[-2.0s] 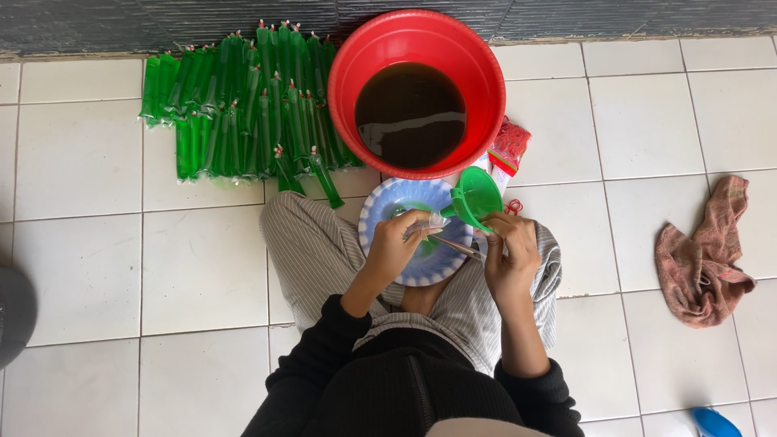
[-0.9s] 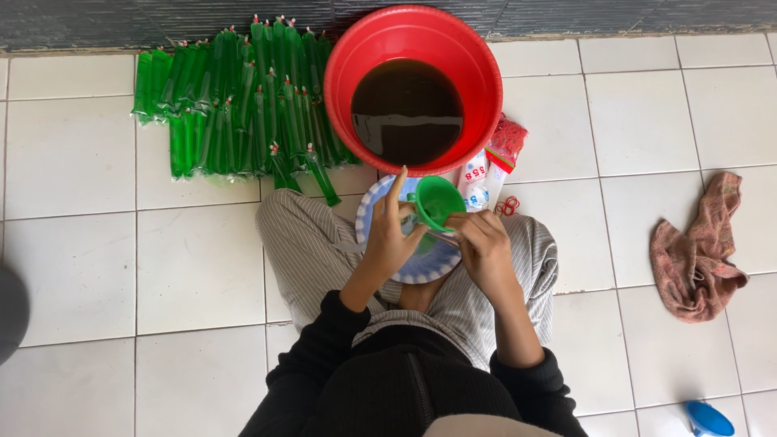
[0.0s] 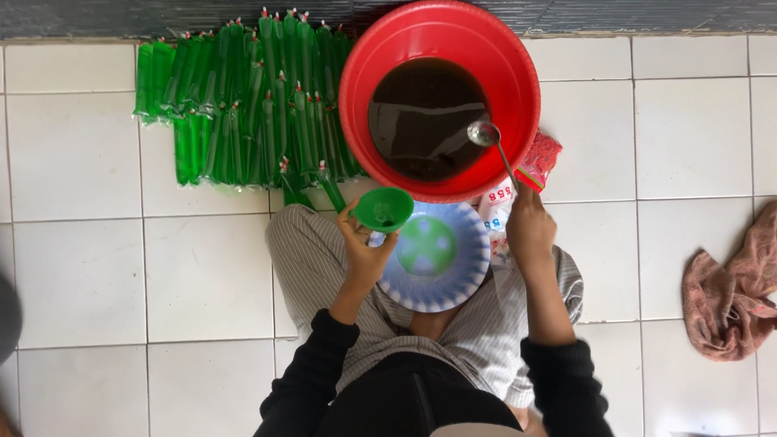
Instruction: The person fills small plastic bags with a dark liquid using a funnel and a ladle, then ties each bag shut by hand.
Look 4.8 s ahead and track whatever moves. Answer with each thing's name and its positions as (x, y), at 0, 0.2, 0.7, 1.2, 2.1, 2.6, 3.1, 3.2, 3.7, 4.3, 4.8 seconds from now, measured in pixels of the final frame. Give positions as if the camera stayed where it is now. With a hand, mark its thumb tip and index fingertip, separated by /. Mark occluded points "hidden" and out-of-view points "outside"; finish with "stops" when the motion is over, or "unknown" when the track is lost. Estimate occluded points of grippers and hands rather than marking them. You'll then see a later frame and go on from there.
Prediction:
green plastic funnel: (384, 210) (398, 214) (403, 199) (431, 192) (434, 166) (410, 167) (429, 179) (442, 176) (448, 168) (433, 179) (420, 168)
metal ladle: (500, 152) (481, 139) (447, 170) (472, 170) (480, 151) (458, 175) (506, 146) (515, 137) (498, 178) (488, 146) (464, 175)
narrow plastic bag: (378, 238) (384, 238) (389, 224) (417, 213) (418, 209) (407, 212) (412, 220) (420, 219) (433, 209) (423, 219) (416, 213)
left hand: (397, 228)/(356, 200) (405, 230)/(371, 200) (410, 212)/(374, 194) (433, 209)/(412, 181) (440, 193)/(416, 141) (418, 188)/(391, 146) (432, 195)/(412, 157) (444, 194)/(426, 157) (455, 191)/(431, 141) (440, 205)/(416, 151) (431, 192)/(403, 145)
right hand: (520, 204)/(520, 190) (502, 171)/(496, 157) (462, 175)/(462, 172) (511, 180)/(499, 173) (511, 171)/(507, 167) (491, 170)/(482, 170) (558, 140)/(548, 140) (573, 133)/(562, 133) (529, 198)/(534, 199) (508, 153)/(508, 155) (497, 174)/(488, 170)

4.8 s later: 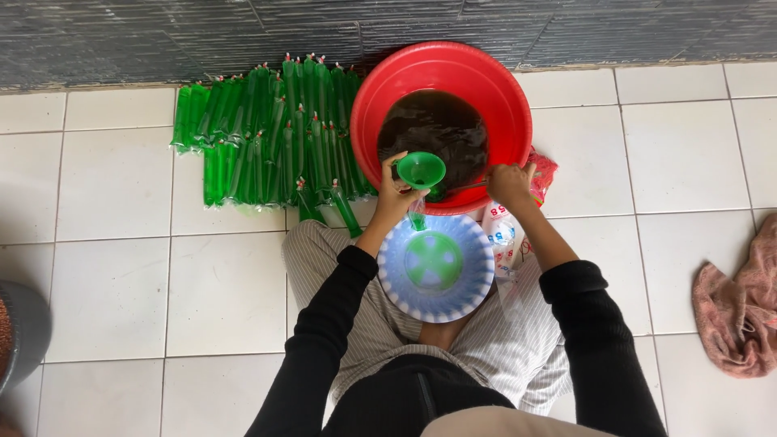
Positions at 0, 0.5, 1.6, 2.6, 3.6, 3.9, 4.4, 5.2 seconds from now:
green plastic funnel: (420, 171) (444, 193) (449, 182) (426, 167) (452, 183) (450, 181) (443, 194) (467, 227)
metal ladle: (464, 187) (515, 158) (517, 158) (497, 160) (502, 161) (518, 189) (460, 250) (462, 253)
narrow plastic bag: (418, 212) (424, 224) (438, 217) (419, 207) (436, 213) (438, 211) (426, 223) (436, 223)
left hand: (430, 192)/(404, 152) (449, 203)/(430, 168) (449, 201)/(436, 152) (433, 179)/(407, 144) (458, 191)/(436, 145) (457, 192)/(445, 152) (441, 202)/(441, 191) (446, 217)/(444, 209)
right hand: (494, 184)/(486, 181) (561, 146)/(553, 148) (543, 174)/(548, 176) (513, 159)/(523, 158) (536, 171)/(547, 174) (560, 207)/(572, 212) (483, 276)/(485, 273) (489, 227)/(490, 222)

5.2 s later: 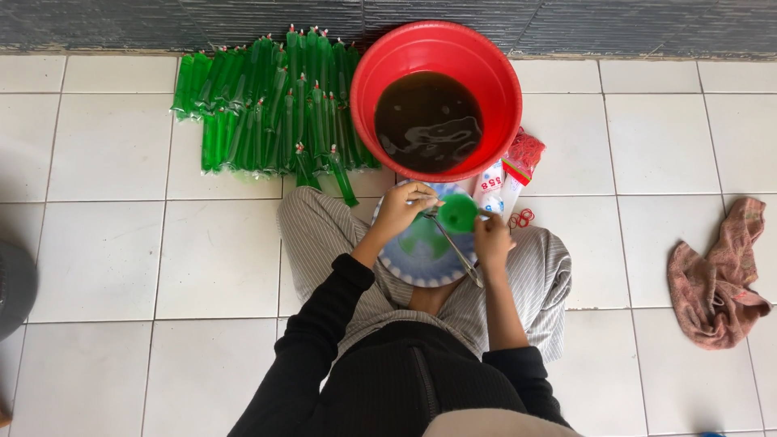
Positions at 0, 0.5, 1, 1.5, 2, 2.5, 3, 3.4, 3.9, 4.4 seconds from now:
green plastic funnel: (458, 214) (421, 234) stops
narrow plastic bag: (427, 208) (429, 196) (442, 189) (462, 200) (456, 199) (456, 199) (458, 193) (462, 196) (573, 136) (538, 116)
red rubber band: hidden hidden hidden hidden hidden hidden (481, 177) (483, 156) hidden hidden
left hand: (437, 202)/(436, 195) (451, 192)/(450, 179) (460, 180)/(459, 165) (474, 199)/(466, 192) (468, 203)/(460, 202) (465, 196)/(467, 196) (468, 188)/(462, 187) (485, 178)/(475, 171) (613, 129)/(593, 129) (623, 85)/(604, 99)
right hand: (478, 218)/(479, 214) (438, 190)/(438, 181) (456, 169)/(456, 165) (493, 180)/(487, 167) (497, 215)/(501, 214) (512, 203)/(514, 206) (481, 179)/(482, 179) (523, 176)/(517, 180) (532, 219)/(494, 196) (649, 147)/(585, 162)

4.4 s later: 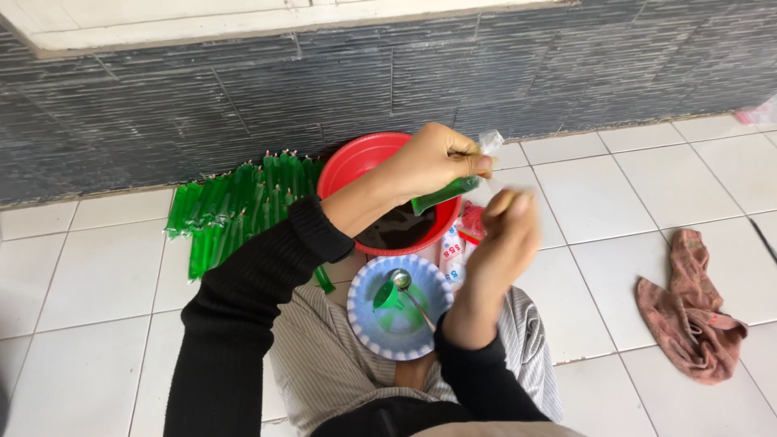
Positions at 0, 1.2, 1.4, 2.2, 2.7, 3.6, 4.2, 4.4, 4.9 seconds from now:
narrow plastic bag: (449, 191) (452, 192) (428, 214) (413, 230) (413, 253) (402, 271) (410, 259) (408, 274) (390, 286)
red rubber band: hidden (448, 197) (444, 204) (431, 225) (428, 230) (421, 243) (417, 226) (418, 240) (398, 245)
left hand: (495, 162)/(490, 173) (463, 180)/(460, 184) (440, 188)/(431, 186) (406, 220)/(403, 224) (424, 242)/(423, 241) (408, 230)/(412, 231) (406, 241)/(421, 239) (411, 244)/(398, 234) (404, 243)/(390, 229)
right hand: (528, 199)/(494, 217) (443, 214)/(440, 190) (422, 220)/(428, 208) (443, 234)/(429, 225) (422, 251)/(425, 253) (435, 252)/(429, 239) (429, 242)/(465, 208) (429, 249)/(467, 220) (418, 253)/(407, 235)

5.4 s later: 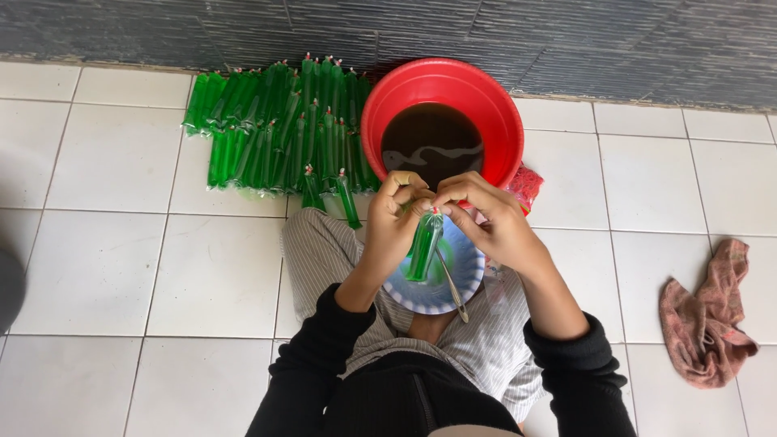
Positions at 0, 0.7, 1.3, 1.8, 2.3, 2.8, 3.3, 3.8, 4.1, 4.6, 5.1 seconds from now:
narrow plastic bag: (425, 246) (336, 160) (329, 145) (329, 145) (329, 145) (329, 145) hidden hidden hidden hidden hidden
narrow plastic bag: hidden (506, 299) (506, 299) (506, 299) (506, 299) (506, 299) (506, 299) (506, 299) (506, 299) (477, 276) (441, 237)
red rubber band: (435, 210) (330, 128) (323, 111) (323, 111) (323, 111) (323, 111) hidden hidden hidden hidden hidden
tied green-filled plastic tube: (348, 202) (348, 202) (353, 203) (362, 179) (372, 164) hidden hidden hidden hidden hidden hidden
tied green-filled plastic tube: (312, 192) (312, 192) (316, 201) (318, 206) (318, 206) (315, 201) (308, 159) stops
left hand: (430, 197)/(424, 186) (337, 180)/(328, 169) (335, 214)/(308, 211) (301, 200)/(283, 197) (324, 155)/(301, 142) (335, 212)/(316, 208) (358, 154)/(343, 157) (366, 172)/(364, 177) (403, 203)/(401, 205) (480, 256)/(487, 261) (456, 212)/(453, 208)
right hand: (442, 207)/(437, 207) (344, 176)/(343, 154) (356, 222)/(368, 209) (358, 202)/(369, 195) (367, 183)/(375, 162) (364, 210)/(374, 187) (371, 226)/(376, 203) (466, 237)/(465, 232) (500, 251)/(508, 258) (471, 293)/(475, 301) (432, 269)/(436, 270)

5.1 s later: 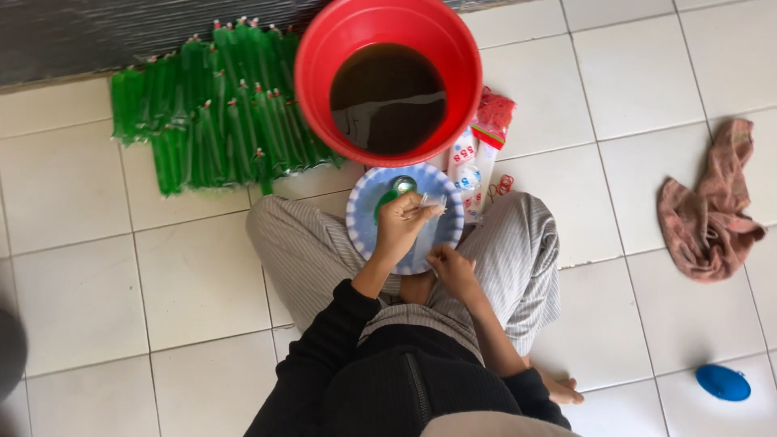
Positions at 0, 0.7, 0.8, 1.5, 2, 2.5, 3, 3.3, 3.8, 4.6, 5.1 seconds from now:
green plastic funnel: (387, 205) (393, 193) (403, 180) (379, 209) (392, 210) (387, 215) (339, 192) (337, 190) (366, 200) (344, 204) (381, 165)
metal ladle: (404, 189) (404, 189) (404, 189) (404, 189) (404, 189) (404, 189) (419, 223) (434, 212) (454, 117) (407, 156) (429, 135)
narrow plastic bag: (427, 233) (343, 223) (345, 228) (364, 246) (370, 248) (372, 259) (326, 231) (322, 223) (346, 221) (327, 228) (369, 196)
left hand: (437, 208)/(432, 204) (373, 213)/(359, 202) (377, 213)/(362, 203) (396, 223)/(384, 207) (395, 223)/(385, 202) (401, 223)/(383, 188) (361, 200)/(330, 172) (359, 205)/(330, 179) (382, 228)/(367, 199) (357, 222)/(333, 178) (393, 176)/(363, 132)
right hand: (428, 258)/(434, 257) (409, 201)/(412, 198) (424, 191)/(427, 189) (407, 212)/(413, 210) (418, 216)/(423, 214) (414, 220)/(420, 219) (416, 245)/(433, 238) (455, 240)/(455, 229) (476, 145)/(470, 133) (425, 155)/(425, 154) (467, 136)/(460, 133)

